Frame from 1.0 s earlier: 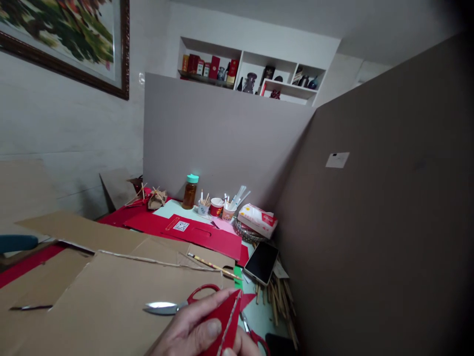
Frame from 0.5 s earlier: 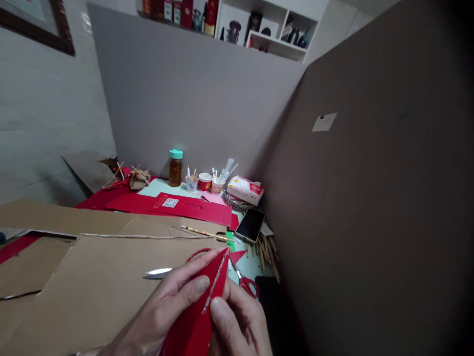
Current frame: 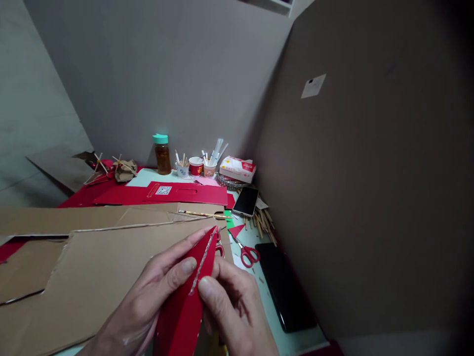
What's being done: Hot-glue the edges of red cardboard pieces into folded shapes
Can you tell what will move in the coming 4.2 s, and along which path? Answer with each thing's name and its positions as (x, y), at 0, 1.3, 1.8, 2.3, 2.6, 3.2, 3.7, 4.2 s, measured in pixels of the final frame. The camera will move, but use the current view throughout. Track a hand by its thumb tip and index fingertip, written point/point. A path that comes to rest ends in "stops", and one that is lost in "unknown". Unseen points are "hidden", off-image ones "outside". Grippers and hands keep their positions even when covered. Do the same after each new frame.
red folded cardboard boat shape: (187, 302) (130, 354) (141, 335) (129, 296) (109, 281) (114, 284) (117, 253) (123, 252)
left hand: (193, 249)/(200, 236) (143, 301)/(159, 268) (155, 277)/(166, 252) (128, 265)/(131, 234) (84, 270)/(94, 237) (70, 274)/(95, 251) (66, 260)/(77, 241) (80, 264)/(92, 251)
right hand: (197, 273)/(198, 308) (147, 305)/outside (172, 274)/(167, 303) (206, 275)/(210, 305) (178, 289)/(180, 301) (168, 296)/(156, 291) (156, 263)/(152, 267) (161, 248)/(159, 249)

